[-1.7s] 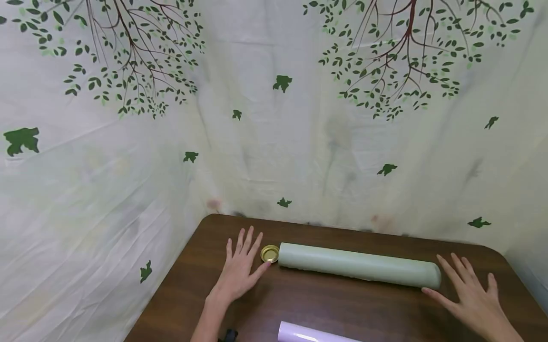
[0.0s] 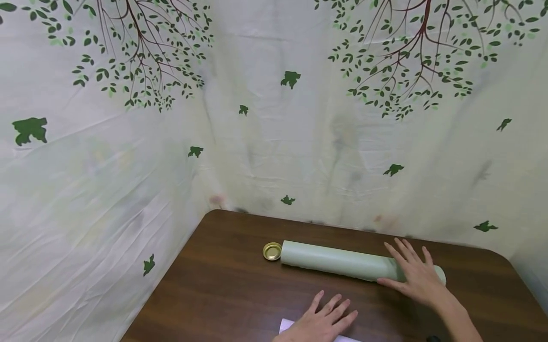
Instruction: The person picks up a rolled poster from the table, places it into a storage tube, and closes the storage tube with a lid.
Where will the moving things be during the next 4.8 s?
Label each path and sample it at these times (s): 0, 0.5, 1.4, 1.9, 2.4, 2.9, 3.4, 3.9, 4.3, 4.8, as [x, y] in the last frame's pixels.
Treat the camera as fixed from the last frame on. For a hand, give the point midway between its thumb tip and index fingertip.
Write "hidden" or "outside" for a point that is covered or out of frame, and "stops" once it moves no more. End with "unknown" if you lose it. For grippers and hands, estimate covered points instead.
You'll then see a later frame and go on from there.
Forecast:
pale green storage tube: [363, 265] [363, 265] [364, 265] [387, 261] [414, 266] [411, 271] [403, 270] [395, 271] [389, 273] [381, 273]
rolled lavender poster: [342, 339] [342, 339] [336, 320] [300, 291] [245, 261] [251, 252] [254, 252] [259, 254] [265, 259] [271, 262]
left hand: [344, 332] [342, 341] [325, 319] [294, 289] [244, 258] [248, 248] [252, 250] [257, 253] [262, 257] [269, 260]
right hand: [372, 260] [367, 263] [368, 268] [391, 266] [421, 271] [418, 275] [410, 273] [402, 274] [395, 276] [389, 276]

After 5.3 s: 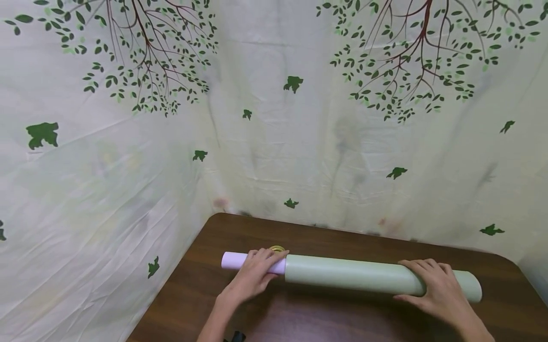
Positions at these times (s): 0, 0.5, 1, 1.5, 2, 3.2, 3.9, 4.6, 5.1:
rolled lavender poster: [276, 265] [278, 270] [278, 271] [278, 273] [277, 257] [279, 253] [279, 256] [280, 259] [281, 261]
left hand: [275, 263] [279, 266] [279, 266] [278, 266] [221, 233] [242, 243] [257, 250] [268, 255] [274, 259]

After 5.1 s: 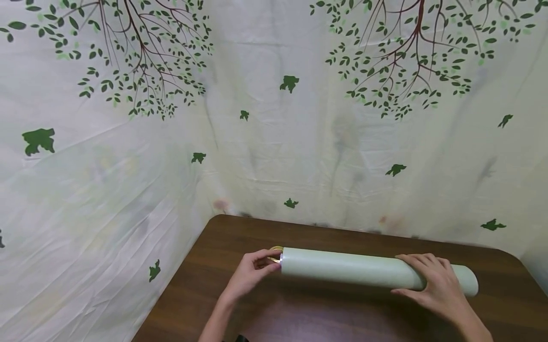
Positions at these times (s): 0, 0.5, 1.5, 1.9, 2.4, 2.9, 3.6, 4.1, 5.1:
pale green storage tube: [378, 271] [378, 271] [399, 267] [400, 267] [399, 267] [398, 268] [399, 269] [395, 268] [390, 268]
round gold lid: [275, 255] [275, 255] [275, 255] [275, 255] [275, 255] [277, 253] [273, 242] [278, 239] [290, 245]
left hand: [274, 260] [274, 262] [245, 261] [258, 256] [271, 252] [273, 255] [271, 245] [277, 241] [288, 248]
right hand: [385, 274] [384, 274] [403, 271] [405, 272] [405, 272] [404, 272] [404, 273] [401, 272] [398, 273]

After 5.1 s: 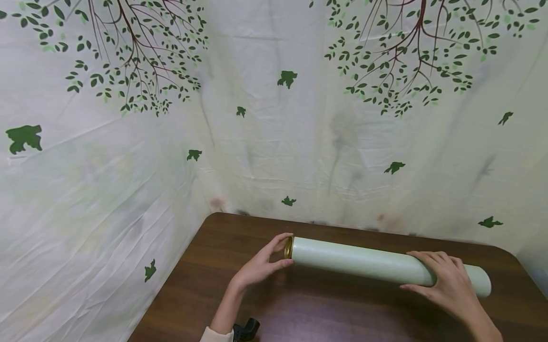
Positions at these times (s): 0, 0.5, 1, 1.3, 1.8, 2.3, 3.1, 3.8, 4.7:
pale green storage tube: [389, 266] [388, 266] [386, 269] [387, 268] [384, 272] [388, 277] [382, 280] [385, 278] [383, 283]
right hand: [396, 271] [394, 271] [393, 273] [393, 274] [392, 278] [394, 281] [392, 283] [393, 281] [389, 286]

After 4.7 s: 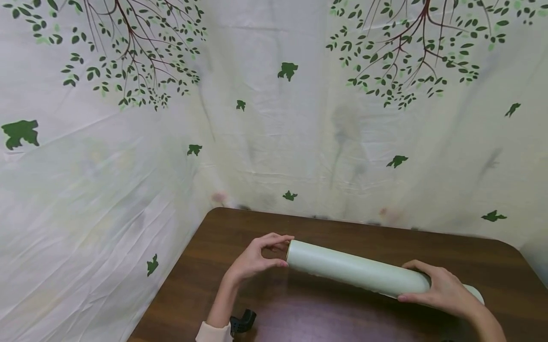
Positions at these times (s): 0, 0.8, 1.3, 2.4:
pale green storage tube: [384, 278] [376, 275] [357, 269] [350, 272]
left hand: [283, 250] [283, 256] [275, 254] [269, 256]
right hand: [390, 281] [381, 278] [363, 270] [354, 270]

